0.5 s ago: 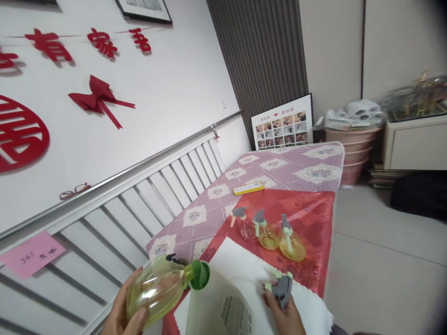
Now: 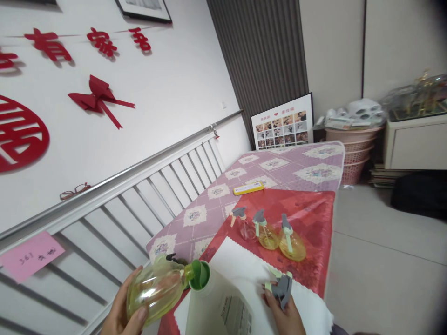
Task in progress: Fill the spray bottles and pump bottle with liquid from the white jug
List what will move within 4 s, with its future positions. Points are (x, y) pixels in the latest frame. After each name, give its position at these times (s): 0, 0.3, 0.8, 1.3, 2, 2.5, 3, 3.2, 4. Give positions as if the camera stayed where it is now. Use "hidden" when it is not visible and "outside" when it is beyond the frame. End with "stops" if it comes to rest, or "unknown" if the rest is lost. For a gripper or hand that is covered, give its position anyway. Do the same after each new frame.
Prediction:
translucent yellow-green spray bottle body: hidden hidden (158, 290) (157, 289) (158, 286) (158, 285) (159, 282) (160, 281) (160, 274)

